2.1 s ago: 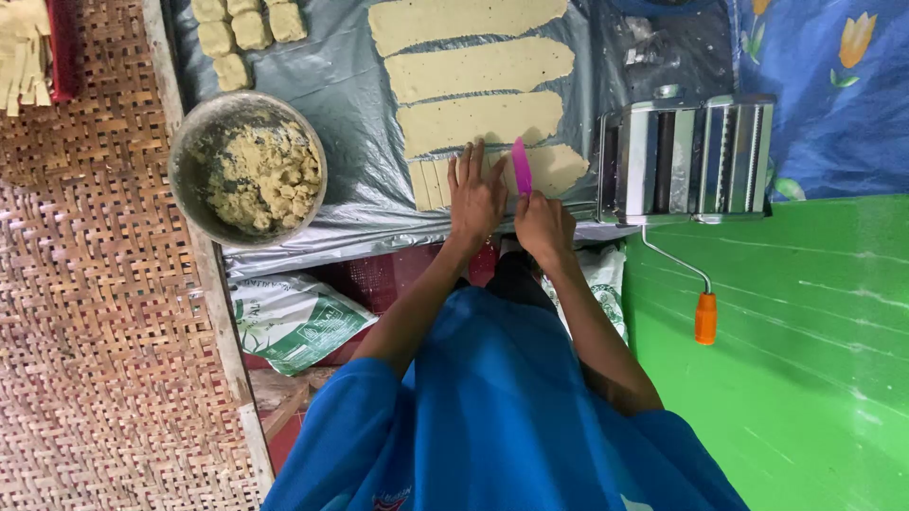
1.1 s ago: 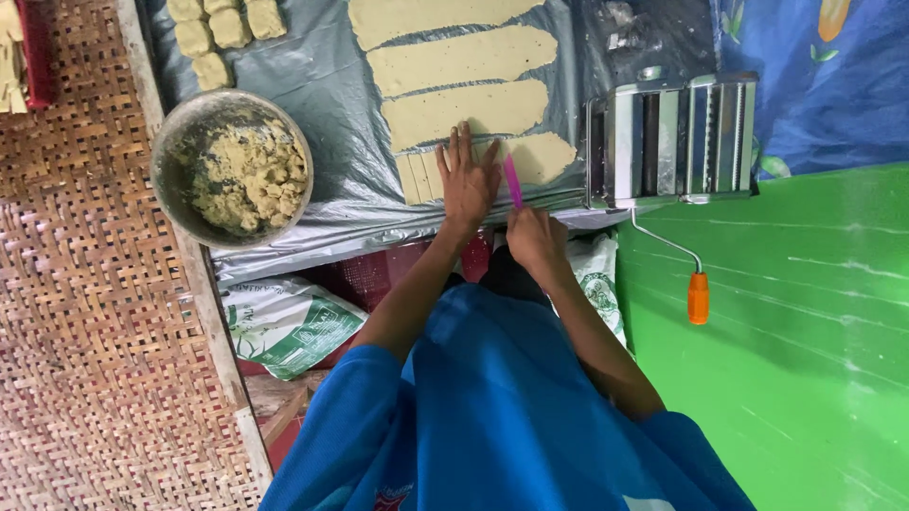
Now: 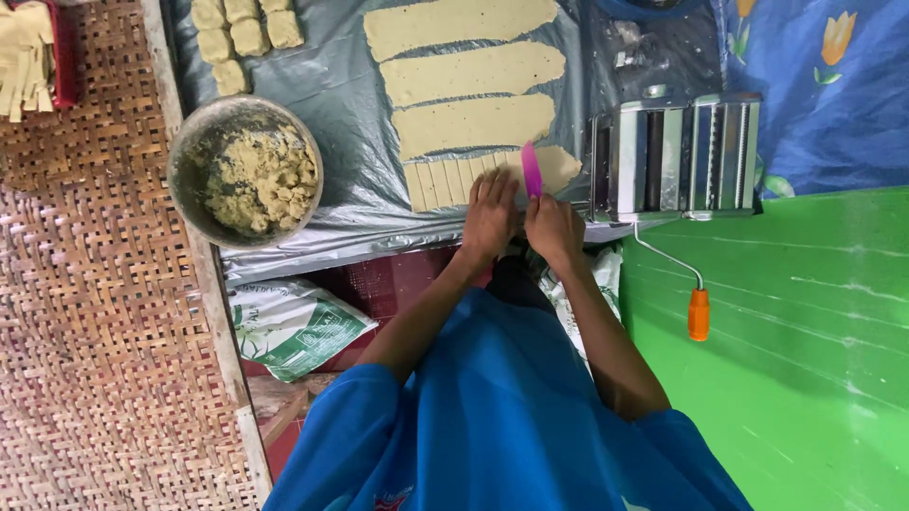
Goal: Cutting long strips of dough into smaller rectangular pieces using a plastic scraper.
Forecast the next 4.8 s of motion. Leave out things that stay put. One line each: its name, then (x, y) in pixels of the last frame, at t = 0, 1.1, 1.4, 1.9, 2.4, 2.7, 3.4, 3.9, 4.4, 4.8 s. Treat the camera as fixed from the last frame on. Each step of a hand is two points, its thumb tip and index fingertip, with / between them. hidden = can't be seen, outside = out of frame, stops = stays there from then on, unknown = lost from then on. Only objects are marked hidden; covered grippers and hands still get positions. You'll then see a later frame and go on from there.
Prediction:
pink plastic scraper: (534, 185) (526, 178) (527, 187) (536, 230) (542, 187) (537, 180) (535, 184) (543, 225) (534, 173) (544, 174)
left hand: (514, 208)/(516, 183) (510, 189)/(512, 156) (512, 189)/(514, 158) (511, 189)/(515, 162) (518, 195)/(520, 166) stops
right hand: (535, 196)/(539, 210) (526, 191)/(533, 207) (524, 201)/(532, 218) (534, 244)/(540, 260) (540, 204)/(547, 221) (534, 197)/(543, 213) (522, 207)/(533, 213) (540, 241)/(545, 260) (530, 194)/(538, 203) (540, 188)/(548, 206)

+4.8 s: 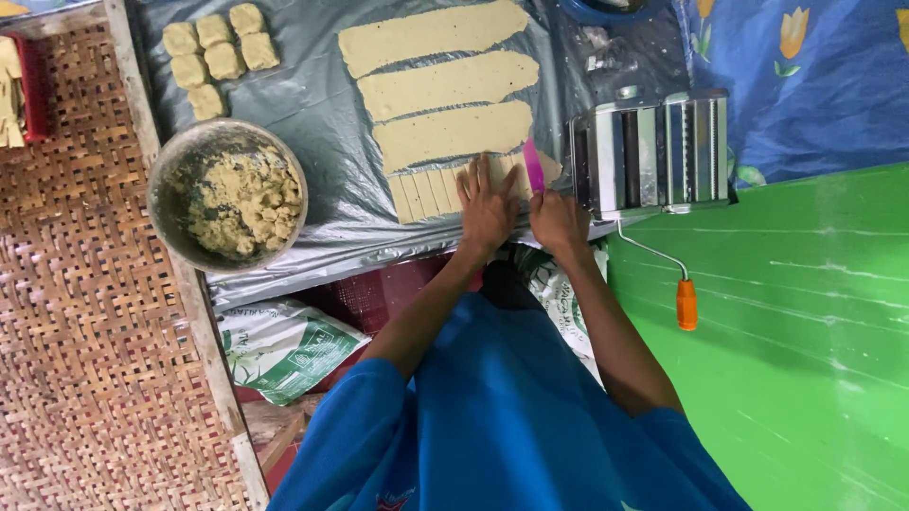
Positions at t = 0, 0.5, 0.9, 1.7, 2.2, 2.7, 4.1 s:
pink plastic scraper: (537, 179) (532, 180) (536, 178) (534, 178) (534, 192) (544, 230) (541, 181)
right hand: (534, 193)/(542, 210) (533, 193)/(538, 210) (534, 193)/(541, 211) (534, 193)/(540, 210) (534, 208)/(538, 226) (544, 246)/(547, 266) (539, 194)/(543, 215)

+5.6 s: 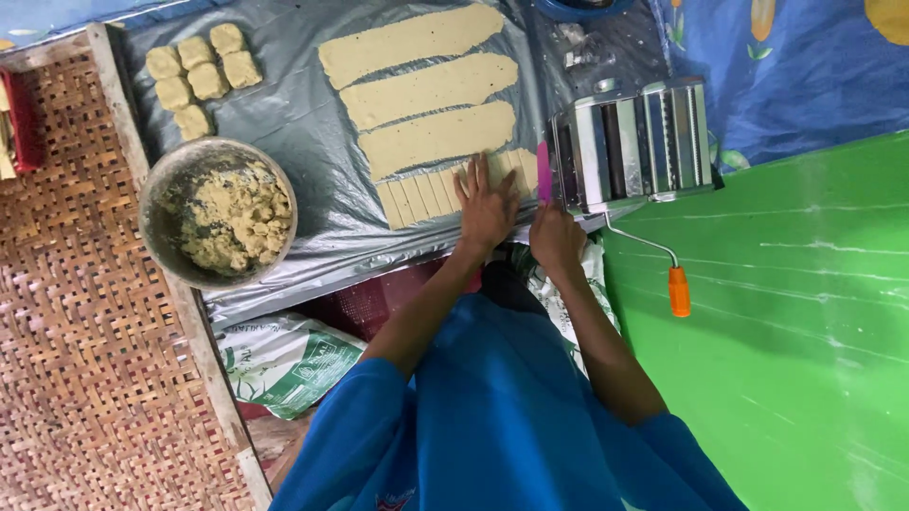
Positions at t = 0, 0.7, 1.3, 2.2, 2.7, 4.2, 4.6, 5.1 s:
pink plastic scraper: (545, 187) (548, 190) (545, 239) (541, 226) (472, 216) (438, 191) (435, 197) (451, 192)
tapered dough end scrap: (531, 168) (531, 168) (517, 163) (495, 155) (389, 248) hidden hidden hidden
left hand: (517, 197)/(514, 173) (522, 193)/(520, 164) (535, 169)/(534, 154) (489, 141)/(491, 142) (384, 246)/(377, 231) (277, 227)/(269, 209) (275, 230)/(276, 228) (326, 239)/(308, 199)
right hand: (539, 205)/(544, 218) (545, 208)/(546, 219) (542, 253)/(541, 266) (539, 241)/(533, 260) (469, 236)/(470, 252) (441, 211)/(449, 227) (434, 218)/(441, 236) (449, 210)/(452, 224)

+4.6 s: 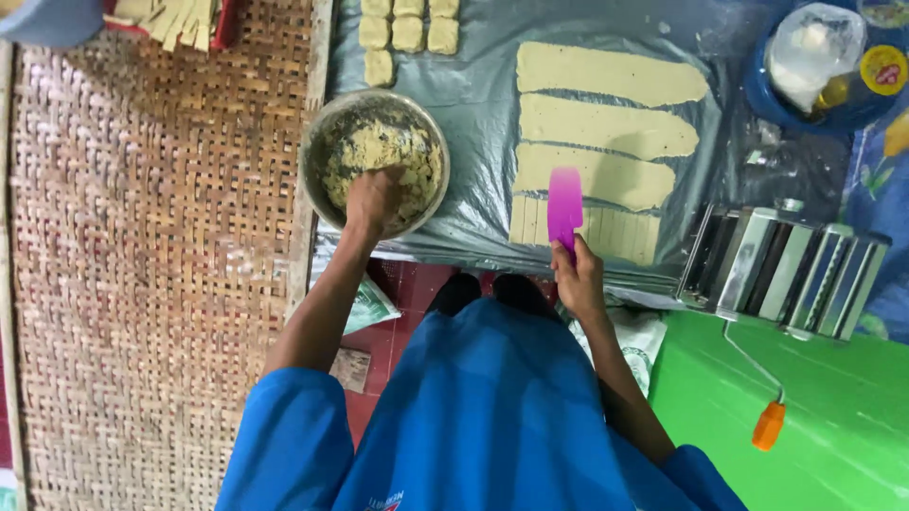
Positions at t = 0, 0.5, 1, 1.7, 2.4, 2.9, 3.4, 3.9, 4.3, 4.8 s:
pink plastic scraper: (565, 224) (578, 225) (546, 193) (536, 169) (537, 196) (536, 211) (534, 202) (570, 212) (565, 208) (554, 189)
thin dough edge trimming: hidden hidden hidden hidden hidden (529, 160) (528, 163) (519, 187) (452, 157) (393, 202)
left hand: (401, 193)/(402, 192) (452, 221)/(453, 179) (514, 185)/(516, 165) (524, 170)/(529, 146) (524, 171)/(529, 149) (523, 172)/(527, 149) (529, 174)/(527, 168) (518, 193)/(522, 185) (452, 167)/(455, 159) (402, 201)/(408, 193)
right hand: (555, 243)/(554, 262) (569, 241)/(564, 255) (546, 207)/(544, 219) (534, 184)/(533, 200) (536, 208)/(535, 228) (532, 229)/(532, 247) (531, 217)/(529, 235) (567, 225)/(558, 245) (564, 220)/(557, 240) (550, 201)/(548, 216)

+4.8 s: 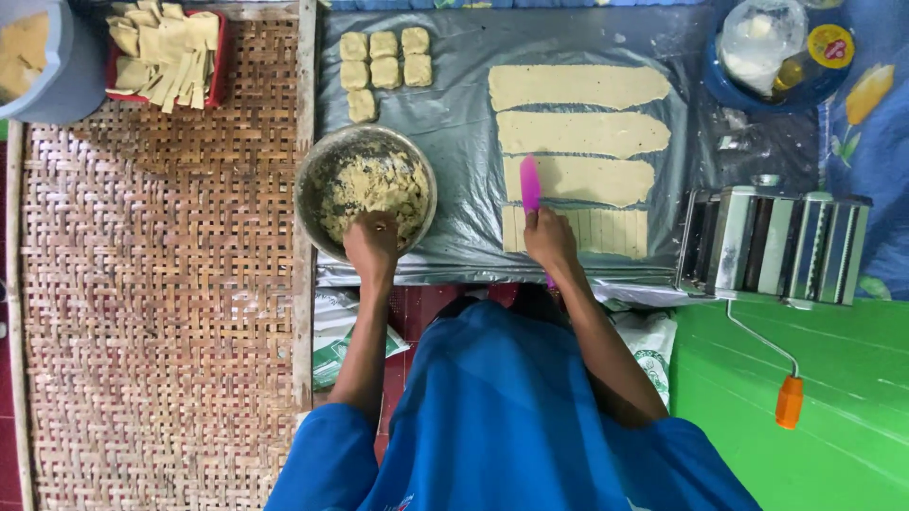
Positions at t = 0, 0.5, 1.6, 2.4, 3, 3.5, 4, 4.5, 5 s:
pink plastic scraper: (531, 200) (526, 186) (522, 182) (523, 201) (529, 219) (533, 179) stops
left hand: (388, 224)/(393, 216) (479, 214)/(485, 205) (507, 186)/(507, 161) (510, 185)/(511, 162) (504, 186)/(506, 160) (509, 187)/(509, 161) (517, 187)/(518, 162) stops
right hand: (528, 212)/(529, 226) (526, 200)/(528, 210) (524, 196)/(528, 210) (521, 218)/(526, 234) (525, 239)/(531, 254) (529, 195)/(528, 210) (533, 191)/(537, 208) (533, 194)/(535, 210) (530, 197)/(535, 217)

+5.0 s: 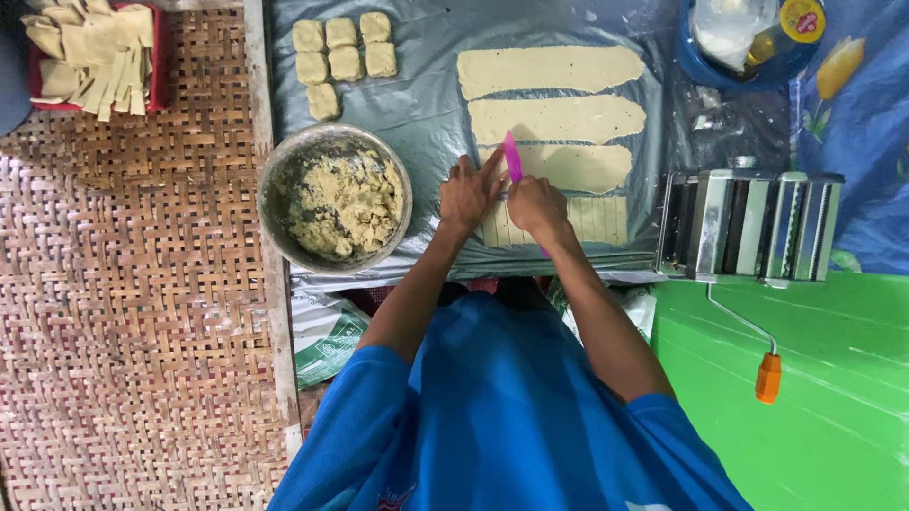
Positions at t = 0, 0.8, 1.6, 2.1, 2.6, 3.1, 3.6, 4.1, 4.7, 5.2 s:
pink plastic scraper: (514, 170) (520, 206) (512, 178) (523, 171) (523, 170) (521, 169) (517, 172) (525, 208) (522, 188) (527, 173)
left hand: (504, 178)/(502, 148) (503, 179)/(502, 145) (505, 181)/(502, 148) (506, 178)/(501, 144) (506, 179)/(500, 144) (507, 179)/(504, 144) (507, 185)/(504, 151) (510, 189)/(506, 153) (510, 186)/(500, 150) (484, 182)/(465, 151)
right hand: (514, 184)/(521, 203) (512, 227)/(518, 249) (506, 197)/(510, 215) (525, 185)/(525, 201) (519, 184)/(524, 203) (520, 185)/(524, 201) (516, 204)/(518, 203) (522, 224)/(527, 244) (516, 208)/(522, 221) (524, 186)/(529, 204)

